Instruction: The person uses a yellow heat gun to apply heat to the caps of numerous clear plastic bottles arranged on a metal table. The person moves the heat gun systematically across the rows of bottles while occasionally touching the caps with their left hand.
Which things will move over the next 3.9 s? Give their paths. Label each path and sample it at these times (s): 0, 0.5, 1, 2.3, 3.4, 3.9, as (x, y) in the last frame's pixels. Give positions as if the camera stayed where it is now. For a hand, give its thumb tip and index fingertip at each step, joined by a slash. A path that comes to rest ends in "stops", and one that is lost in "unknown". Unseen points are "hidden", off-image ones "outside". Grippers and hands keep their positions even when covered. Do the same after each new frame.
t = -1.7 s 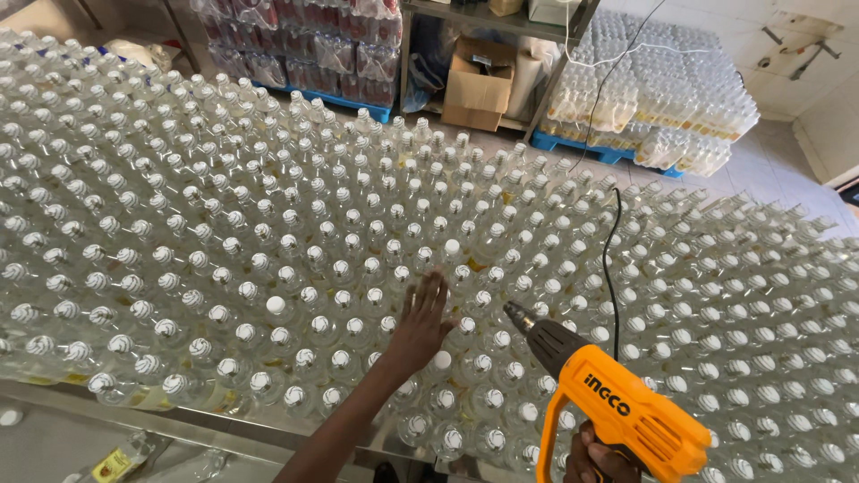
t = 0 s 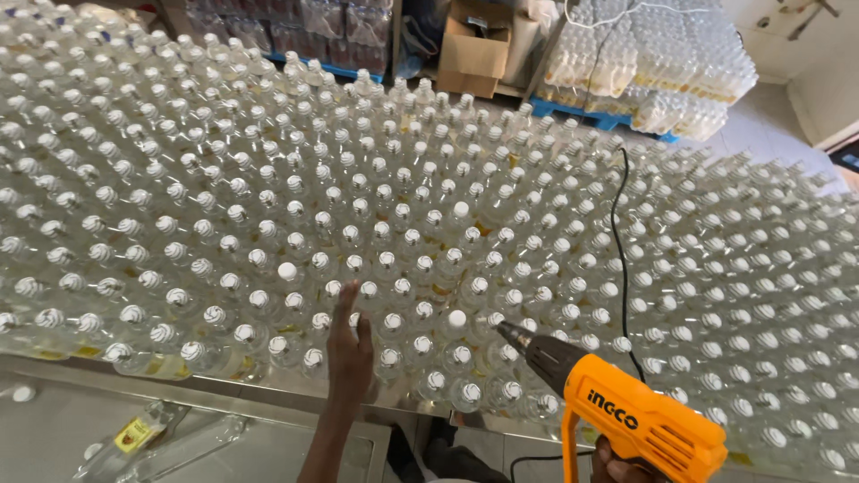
yellow INGCO heat gun: (623, 409) (532, 372) (593, 369) (776, 463) (689, 351) (667, 333)
left hand: (363, 314)/(354, 285) (384, 327)/(372, 296) (448, 343)/(430, 300) (518, 309)/(507, 273) (539, 305)/(535, 264) (532, 253)/(523, 214)
right hand: (614, 448)/(600, 453) (523, 414)/(517, 413) (582, 414)/(577, 413) outside (665, 385)/(657, 383) (647, 362)/(639, 361)

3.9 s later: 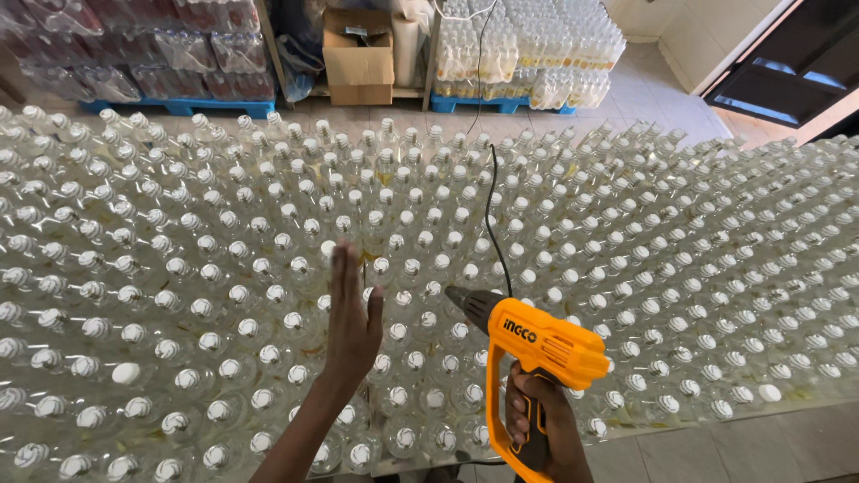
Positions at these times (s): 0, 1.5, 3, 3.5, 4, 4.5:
yellow INGCO heat gun: (533, 339) (617, 352) (665, 405) (726, 415) (677, 424) (628, 395)
left hand: (381, 291)/(359, 252) (486, 332)/(474, 290) (496, 322)/(516, 286) (504, 318)/(506, 280) (512, 296)/(510, 258) (520, 307)/(520, 271)
right hand: (518, 376)/(513, 375) (598, 389)/(593, 387) (645, 443)/(641, 444) (695, 460)/(692, 451) (651, 467)/(647, 461) (606, 427)/(600, 425)

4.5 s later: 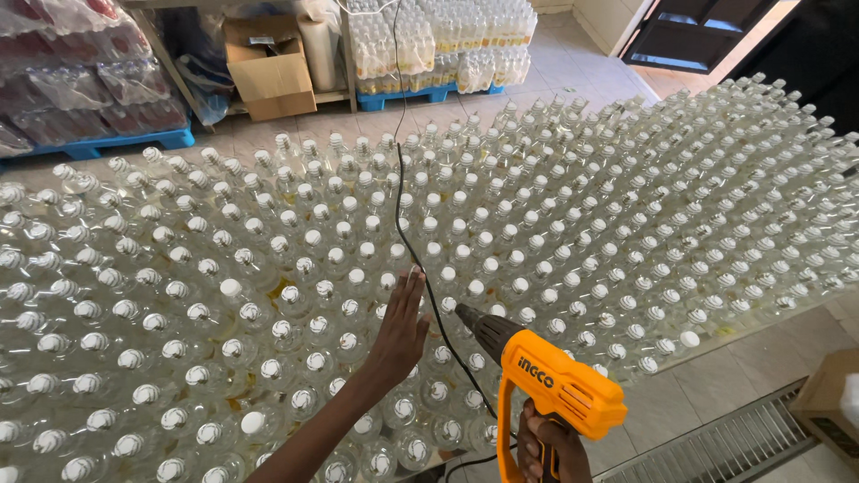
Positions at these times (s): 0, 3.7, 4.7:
yellow INGCO heat gun: (548, 377) (802, 348) (735, 330)
left hand: (428, 313)/(422, 276) (622, 278)/(610, 274) (630, 302)/(617, 276)
right hand: (531, 415)/(526, 413) (818, 391)/(803, 372) (738, 366)/(732, 366)

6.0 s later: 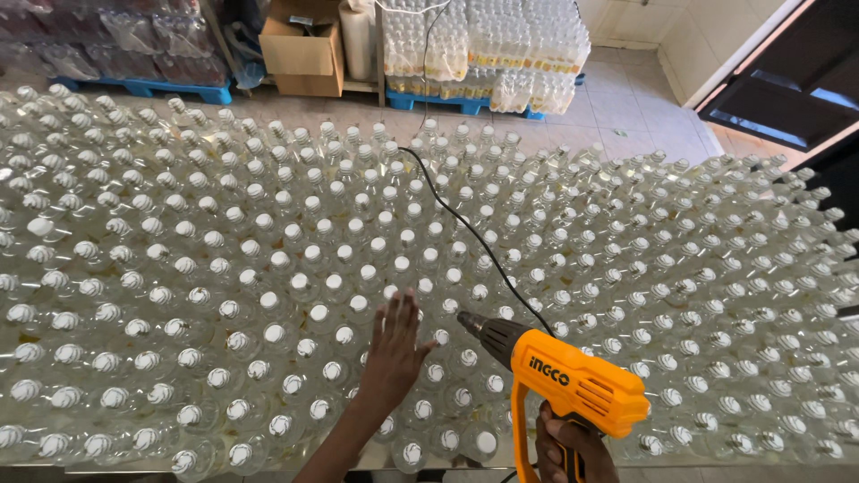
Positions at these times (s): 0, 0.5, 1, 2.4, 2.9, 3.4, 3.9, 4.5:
yellow INGCO heat gun: (562, 376) (558, 375) (536, 344) (542, 348) (496, 335) (484, 345) (485, 341) (464, 339)
left hand: (436, 344)/(413, 300) (449, 328)/(454, 292) (387, 293)/(361, 259) (431, 311)/(420, 272) (344, 305)/(308, 273) (376, 313)/(366, 275) (379, 308)/(376, 275) (306, 316)/(277, 284)
right hand: (549, 421)/(545, 419) (541, 415)/(541, 414) (519, 383)/(515, 382) (525, 387)/(523, 386) (486, 382)/(482, 377) (474, 389)/(471, 389) (474, 384)/(469, 380) (457, 386)/(451, 382)

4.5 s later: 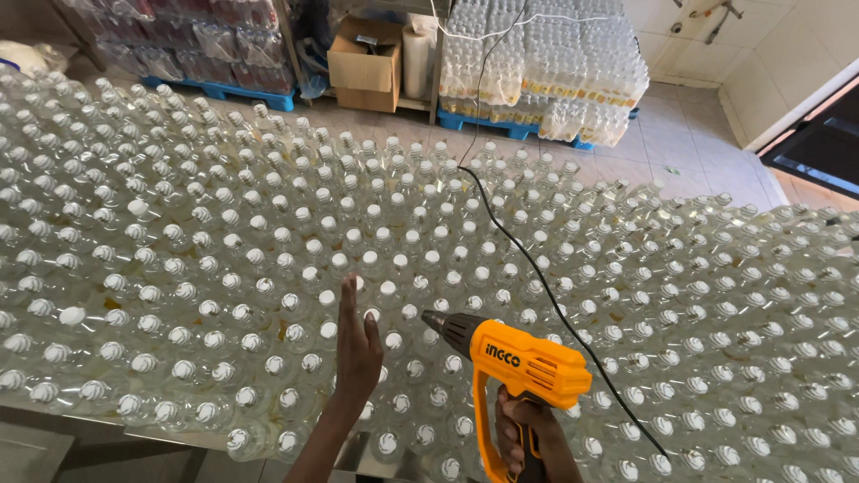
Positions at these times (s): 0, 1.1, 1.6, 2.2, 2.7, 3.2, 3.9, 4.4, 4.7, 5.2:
yellow INGCO heat gun: (515, 358) (557, 407) (519, 419) (533, 412) (572, 409) (492, 377) (469, 382) (493, 418) (492, 410) (489, 401)
left hand: (366, 315)/(345, 281) (421, 336)/(412, 295) (374, 332)/(365, 292) (418, 351)/(417, 313) (443, 368)/(436, 327) (311, 324)/(276, 294) (364, 333)/(364, 297) (347, 330)/(345, 294) (362, 348)/(367, 312) (354, 350)/(358, 316)
right hand: (505, 403)/(499, 399) (530, 447)/(527, 443) (493, 465)/(492, 460) (516, 459)/(514, 458) (555, 457)/(552, 457) (485, 425)/(480, 423) (449, 427)/(449, 425) (472, 466)/(469, 463) (472, 458)/(473, 456) (475, 450)/(474, 447)

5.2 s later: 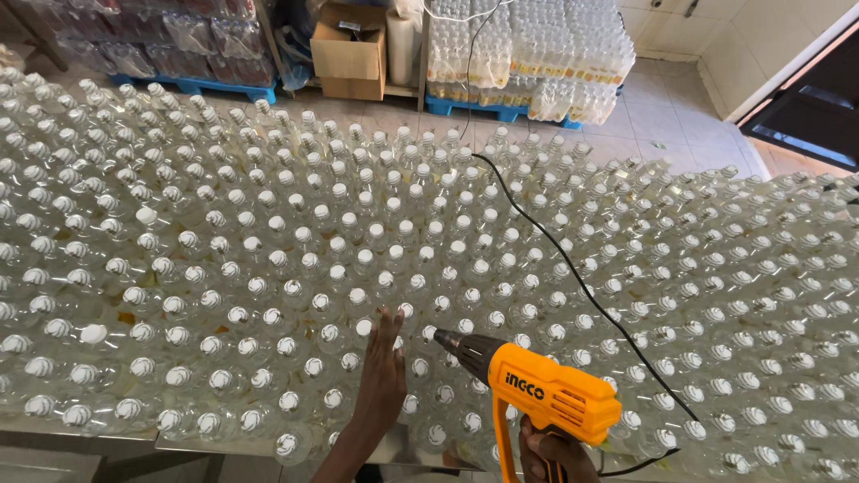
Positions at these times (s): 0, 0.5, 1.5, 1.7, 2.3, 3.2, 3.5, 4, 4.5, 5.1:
yellow INGCO heat gun: (537, 388) (542, 385) (515, 382) (477, 374) (463, 368) (475, 373) (452, 353) (441, 348) (517, 357) (422, 318)
left hand: (399, 349)/(400, 314) (345, 361)/(304, 334) (374, 371)/(342, 335) (302, 367)/(247, 343) (331, 360)/(304, 325) (350, 354)/(323, 312) (325, 333)/(306, 298) (333, 325)/(320, 289) (381, 330)/(362, 292) (288, 290)/(262, 259)
right hand: (529, 437)/(527, 434) (539, 437)/(533, 434) (507, 432)/(506, 430) (477, 427)/(473, 424) (460, 421)/(457, 416) (467, 426)/(465, 423) (439, 400)/(436, 397) (431, 395)/(428, 394) (493, 403)/(491, 398) (411, 360)/(407, 358)

